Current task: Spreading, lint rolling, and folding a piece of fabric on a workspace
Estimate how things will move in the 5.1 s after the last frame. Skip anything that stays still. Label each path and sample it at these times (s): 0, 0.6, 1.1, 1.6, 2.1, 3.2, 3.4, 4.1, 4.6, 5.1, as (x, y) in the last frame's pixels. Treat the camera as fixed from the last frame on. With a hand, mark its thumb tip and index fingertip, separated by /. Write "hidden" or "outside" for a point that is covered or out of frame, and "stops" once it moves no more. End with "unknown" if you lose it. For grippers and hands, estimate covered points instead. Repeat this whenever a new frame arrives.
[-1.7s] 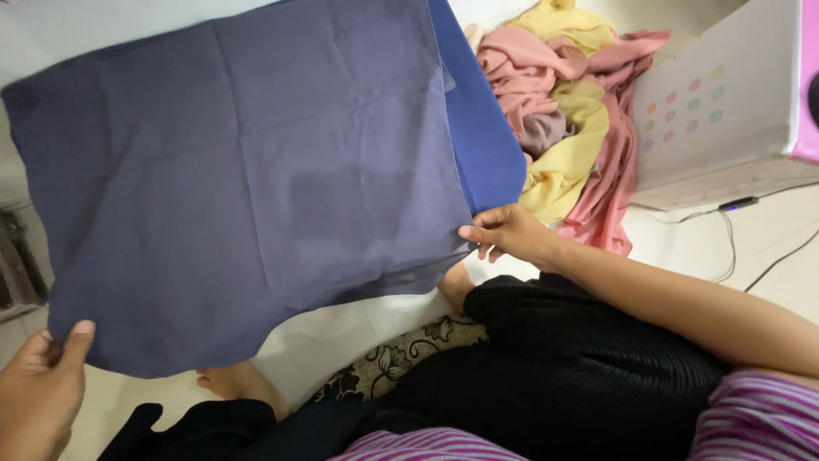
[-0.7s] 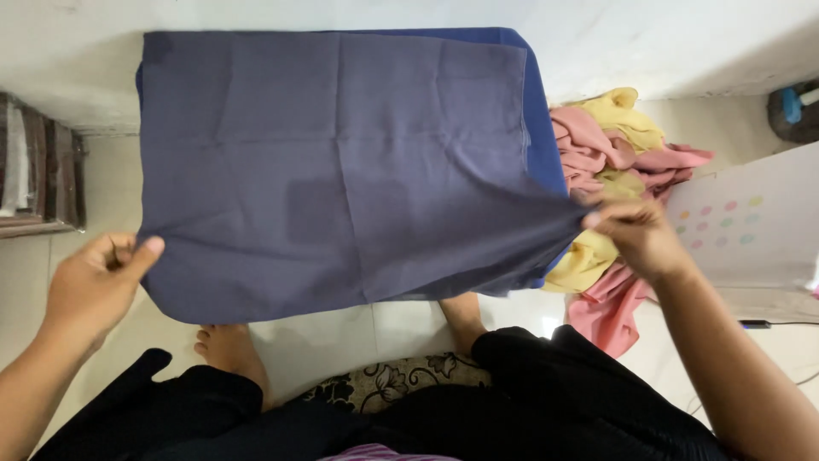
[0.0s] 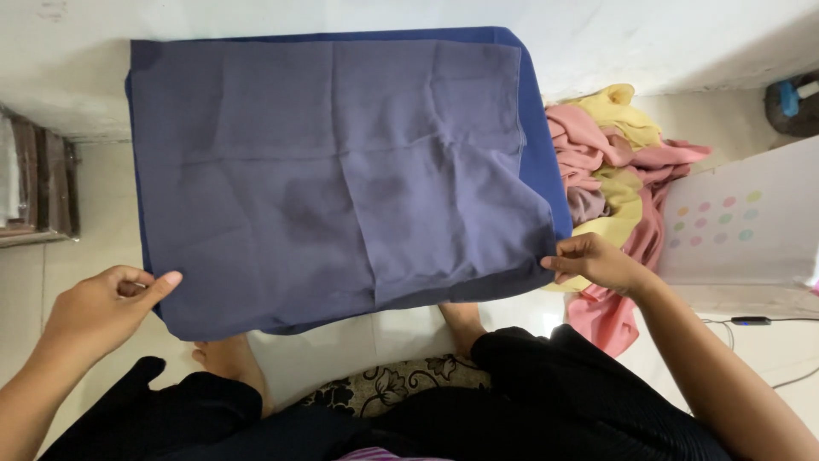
gray-purple fabric: (346, 179) (331, 191) (332, 192) (340, 179) stops
lint roller with teal handle: hidden outside outside outside outside (529, 78) (320, 195) (548, 134) (381, 145) (508, 105)
left hand: (175, 273)/(159, 297) (154, 158)/(126, 169) (137, 83)/(125, 95) (130, 78)/(109, 64) (227, 162)/(216, 114) (184, 196)/(165, 150) (204, 204)/(190, 163) (206, 211)/(193, 164) (203, 209)/(191, 163) (198, 177)/(185, 137)
right hand: (542, 263)/(578, 268) (528, 81)/(528, 93) (507, 51)/(524, 61) (514, 31)/(525, 29) (468, 134)/(469, 93) (632, 71)/(611, 44) (345, 205)/(316, 183) (564, 136)/(553, 121) (408, 144)/(370, 134) (522, 110)/(503, 91)

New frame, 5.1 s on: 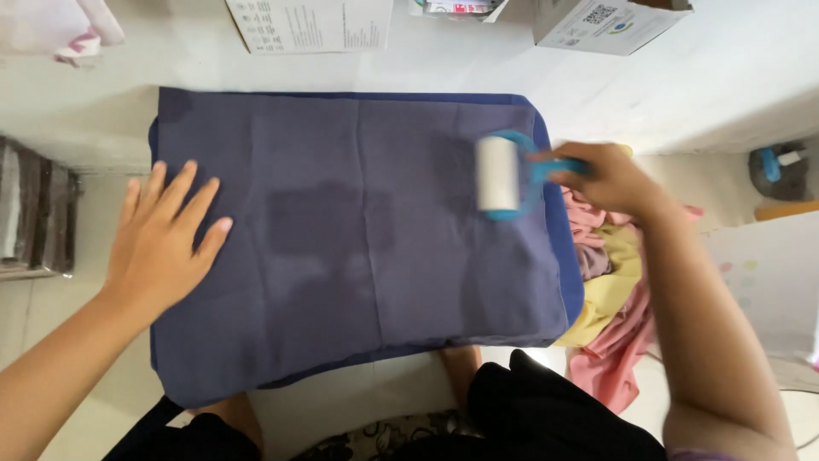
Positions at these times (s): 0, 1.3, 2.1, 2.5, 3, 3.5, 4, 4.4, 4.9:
lint roller with teal handle: (532, 172) (351, 279) (410, 281) (475, 284) (616, 241) outside (707, 18) stops
left hand: (226, 226)/(216, 184) (271, 248)/(259, 200) (267, 271)/(259, 222) (266, 271)/(259, 221) (262, 266)/(254, 214) (258, 262)/(252, 211) (235, 260)/(226, 207) (107, 352)/(125, 324) (180, 401)/(193, 374)
right hand: (546, 178)/(528, 158) (368, 276)/(346, 264) (430, 289)/(404, 268) (490, 291)/(467, 273) (635, 247)/(614, 214) (714, 4)/outside (753, 20)/(700, 22) (609, 334)/(595, 331) (573, 348)/(563, 338)

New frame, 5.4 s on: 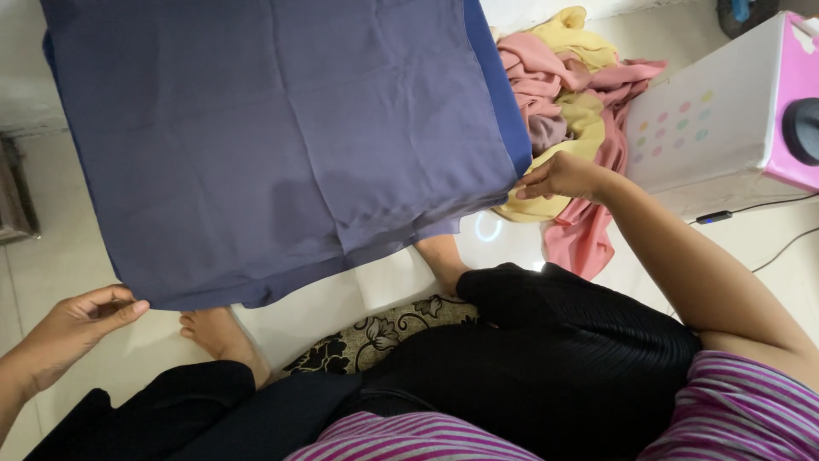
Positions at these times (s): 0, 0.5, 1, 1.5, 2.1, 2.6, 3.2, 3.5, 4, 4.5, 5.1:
gray-purple fabric: (294, 141) (292, 138) (292, 139) (293, 135) (315, 113) (306, 93) (271, 62) (259, 58) stops
left hand: (146, 307)/(137, 319) (146, 306)/(132, 321) (146, 306)/(127, 322) (131, 297)/(123, 307) outside (45, 1)/(36, 5) (66, 99)/(59, 107) (111, 144)/(83, 142) (122, 172)/(82, 147) (144, 92)/(125, 51) (165, 90)/(145, 44)
right hand: (519, 197)/(514, 189) (514, 198)/(512, 190) (513, 200)/(513, 192) (515, 191)/(518, 187) outside outside (436, 13)/outside (417, 76)/(411, 34) (416, 67)/(412, 33) outside outside

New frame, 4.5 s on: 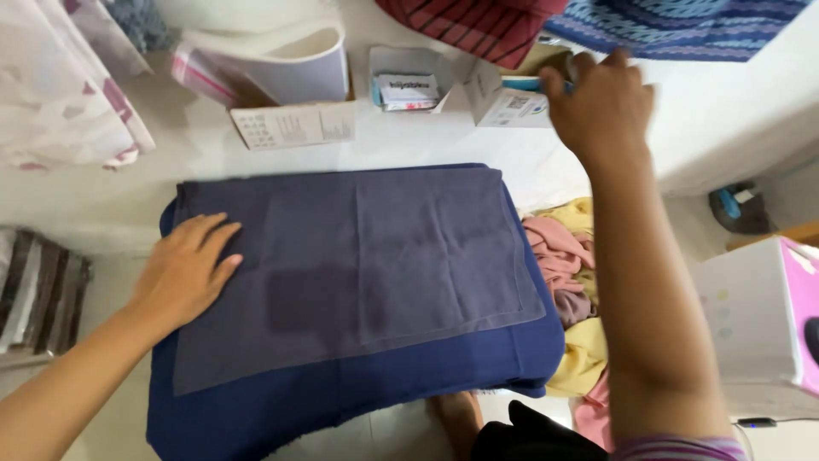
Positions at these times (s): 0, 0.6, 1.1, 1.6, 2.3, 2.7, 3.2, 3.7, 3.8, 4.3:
lint roller with teal handle: (544, 85) (449, 182) (296, 224) (525, 192) (423, 236) (535, 220) (337, 273) (553, 238) (519, 232) (361, 304)
left hand: (236, 259)/(232, 226) (250, 253)/(245, 216) (240, 252)/(236, 219) (243, 252)/(240, 218) (241, 252)/(236, 216) (238, 246)/(230, 211) (244, 279)/(233, 241) (249, 274)/(234, 235) (245, 276)/(232, 236) (251, 307)/(245, 263)
right hand: (547, 70)/(569, 63) (482, 181)/(472, 154) (293, 203)/(319, 210) (531, 176)/(550, 190) (425, 220)/(443, 224) (547, 196)/(575, 217) (341, 253)/(368, 259) (563, 217)/(585, 237) (532, 214)/(553, 231) (366, 280)/(392, 290)

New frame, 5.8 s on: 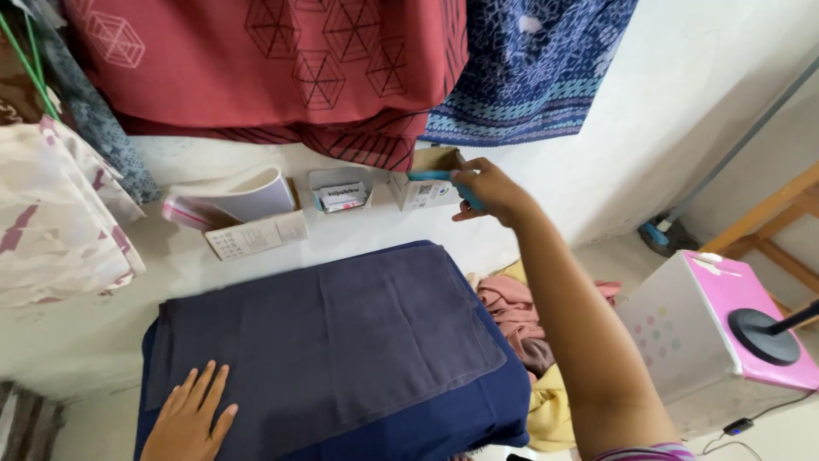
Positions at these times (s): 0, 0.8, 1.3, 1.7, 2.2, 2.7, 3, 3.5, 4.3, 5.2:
gray-purple fabric: (326, 348) (319, 348) (325, 344) (330, 344) (325, 343) (368, 413) (348, 381) (343, 377) (334, 362) (334, 389)
left hand: (235, 408)/(226, 366) outside outside outside outside outside (137, 333)/(134, 361) (204, 315)/(207, 316) (102, 433)/(119, 455) (135, 363)/(138, 359)
right hand: (452, 171)/(457, 176) (495, 376)/(478, 362) (495, 340)/(495, 346) (507, 351)/(505, 357) (505, 352)/(509, 354) (584, 346)/(579, 364) (483, 262)/(480, 269) (448, 258)/(441, 258) (458, 252)/(464, 256) (439, 262)/(438, 262)

